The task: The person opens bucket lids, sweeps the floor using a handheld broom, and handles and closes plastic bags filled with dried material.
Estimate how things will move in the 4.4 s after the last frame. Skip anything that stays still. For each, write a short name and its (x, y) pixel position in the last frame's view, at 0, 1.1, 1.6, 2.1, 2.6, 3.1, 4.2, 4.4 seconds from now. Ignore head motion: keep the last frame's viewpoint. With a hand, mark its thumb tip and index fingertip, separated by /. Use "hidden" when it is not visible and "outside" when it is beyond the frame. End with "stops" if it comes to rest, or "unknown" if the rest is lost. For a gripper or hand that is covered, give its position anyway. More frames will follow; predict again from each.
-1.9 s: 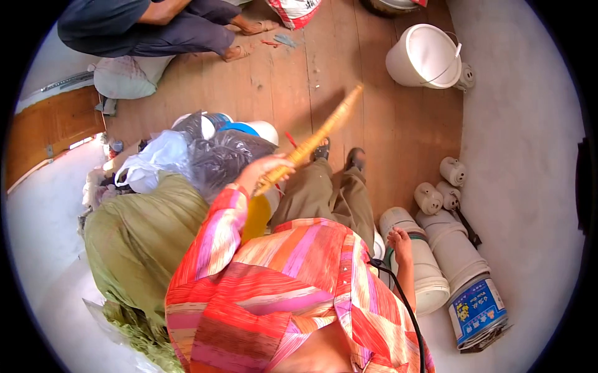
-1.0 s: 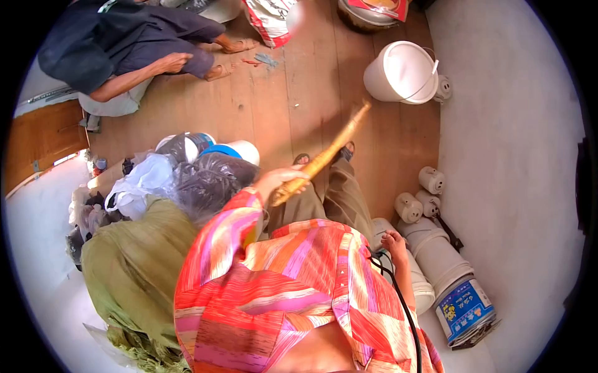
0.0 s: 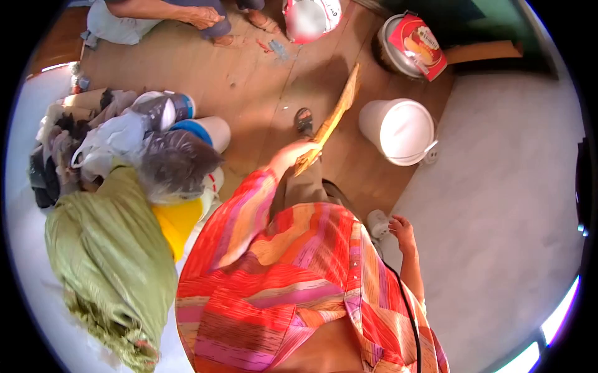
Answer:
handheld straw broom: (331, 121) (289, 85) (303, 59) (297, 74) (306, 43) outside (333, 20) (306, 49)
red and white printed sack: (311, 18) (311, 18) outside outside (353, 16) outside outside outside
left hand: (318, 146)/(320, 147) (276, 125)/(276, 122) (322, 98)/(317, 106) (308, 104)/(306, 113) (318, 73)/(310, 81) outside (337, 46)/(338, 41) (311, 70)/(315, 69)
right hand: (394, 220)/(393, 216) (417, 53)/(411, 52) outside outside outside unknown

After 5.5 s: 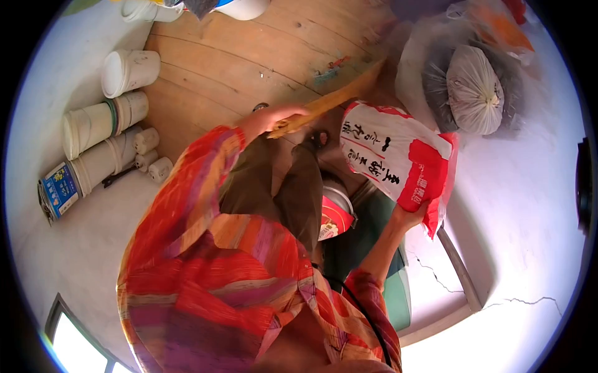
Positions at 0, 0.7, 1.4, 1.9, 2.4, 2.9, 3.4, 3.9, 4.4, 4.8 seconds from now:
handheld straw broom: (329, 102) (309, 114) (265, 95) (167, 82) (236, 103) (210, 80) (267, 109) (228, 58) (254, 92) (255, 52)
left hand: (308, 111)/(310, 117) (291, 137)/(295, 138) (247, 141)/(253, 130) (174, 122)/(178, 117) (252, 147)/(241, 139) (211, 125)/(212, 121) (267, 158)/(260, 145) (225, 89)/(225, 85) (233, 134)/(234, 118) (230, 93)/(233, 77)
right hand: (430, 199)/(434, 186) (421, 191)/(414, 191) unknown

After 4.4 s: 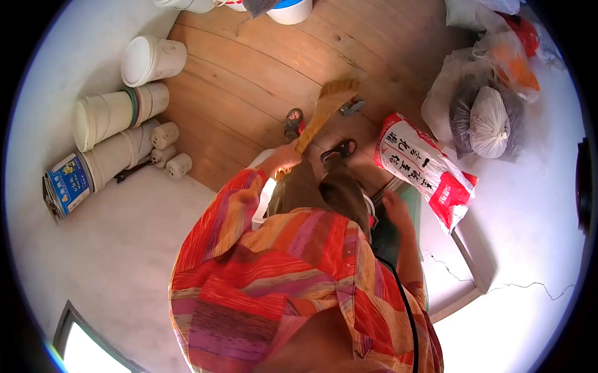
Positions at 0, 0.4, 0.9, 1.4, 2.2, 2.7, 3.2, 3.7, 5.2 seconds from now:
handheld straw broom: (320, 118) (330, 84) (352, 78) (379, 25) (401, 51) (373, 69) (316, 100) (323, 160) (327, 96)
left hand: (299, 159)/(296, 140) (305, 124)/(304, 103) (321, 101)/(329, 87) (344, 30)/(350, 24) (360, 32)/(378, 35) (341, 45)/(354, 49) (277, 75)/(281, 78) (316, 150)/(309, 150) (300, 80)/(295, 81)
right hand: (385, 199)/(386, 192) (394, 201)/(395, 195) (395, 226)/(395, 222) (374, 193)/(371, 191) (310, 156)/(311, 154) (245, 178)/(247, 176) (214, 189)/(218, 187) (191, 176)/(194, 173) (220, 162)/(223, 160)

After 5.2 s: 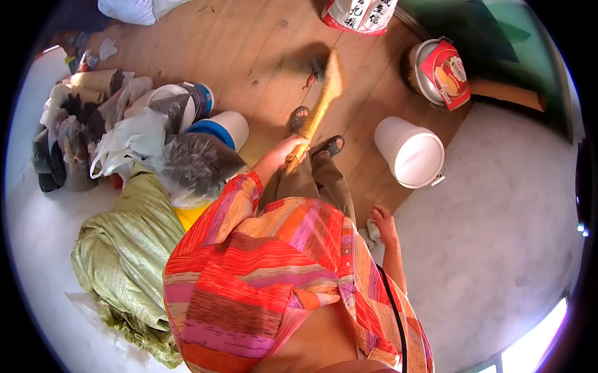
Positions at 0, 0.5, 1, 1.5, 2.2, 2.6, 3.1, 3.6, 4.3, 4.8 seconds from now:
handheld straw broom: (320, 109) (339, 119) (303, 124) (275, 106) (267, 89) (269, 96) (305, 134) (299, 124) (346, 129) (295, 103)
left hand: (305, 137)/(307, 140) (325, 131)/(325, 135) (274, 149)/(276, 143) (251, 126)/(254, 122) (234, 104)/(237, 97) (233, 113)/(237, 109) (280, 147)/(278, 142) (275, 138)/(274, 137) (325, 136)/(324, 137) (273, 130)/(277, 129)
right hand: (375, 211)/(374, 206) (383, 210)/(382, 204) (373, 201)/(373, 197) (373, 199)/(373, 195) (374, 197)/(373, 193) (371, 194)/(370, 190) (375, 195)/(373, 191) (374, 194)/(373, 189) (382, 214)/(380, 208) (374, 213)/(374, 208)

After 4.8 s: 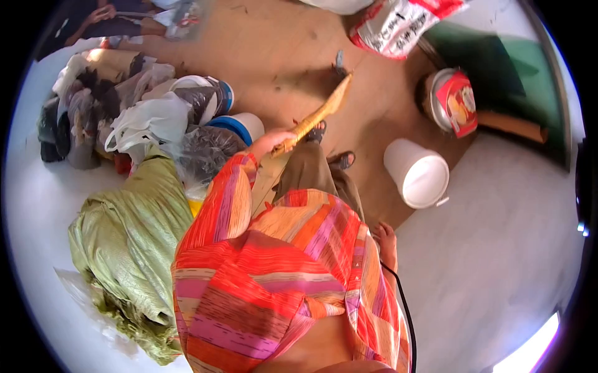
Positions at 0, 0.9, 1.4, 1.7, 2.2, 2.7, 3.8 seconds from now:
handheld straw broom: (320, 114) (348, 121) (361, 123) (349, 119) (296, 99) (286, 114) (296, 106)
left hand: (296, 136)/(298, 136) (345, 144)/(346, 148) (358, 144)/(355, 144) (341, 141)/(336, 139) (285, 125)/(284, 120) (273, 145)/(273, 140) (276, 135)/(277, 128)
right hand: (380, 228)/(380, 223) (439, 184)/(436, 181) (433, 192)/(431, 187) (405, 207)/(403, 204) (403, 198)/(401, 193) (397, 192)/(396, 188) (392, 199)/(390, 195)

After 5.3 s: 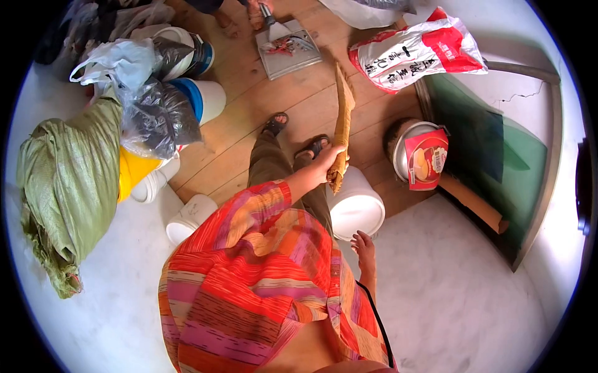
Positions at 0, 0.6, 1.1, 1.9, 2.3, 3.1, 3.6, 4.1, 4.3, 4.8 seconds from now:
handheld straw broom: (343, 126) (329, 111) (314, 134) (258, 106) (293, 63) (276, 113) (295, 83) (261, 104) (255, 107) (239, 97)
left hand: (345, 144)/(346, 146) (328, 127)/(334, 134) (298, 148)/(302, 145) (234, 128)/(241, 118) (293, 78)/(298, 81) (266, 132)/(270, 133) (287, 101)/(292, 101) (251, 128)/(256, 124) (233, 138)/(237, 127) (220, 114)/(223, 107)
right hand: (359, 237)/(358, 232) (362, 238)/(361, 233) (354, 224)/(354, 219) (306, 208)/(308, 204) (299, 214)/(301, 208) (331, 216)/(331, 211) (315, 219)/(316, 214) (326, 219)/(327, 214) (321, 212)/(322, 206) (314, 219)/(315, 213)

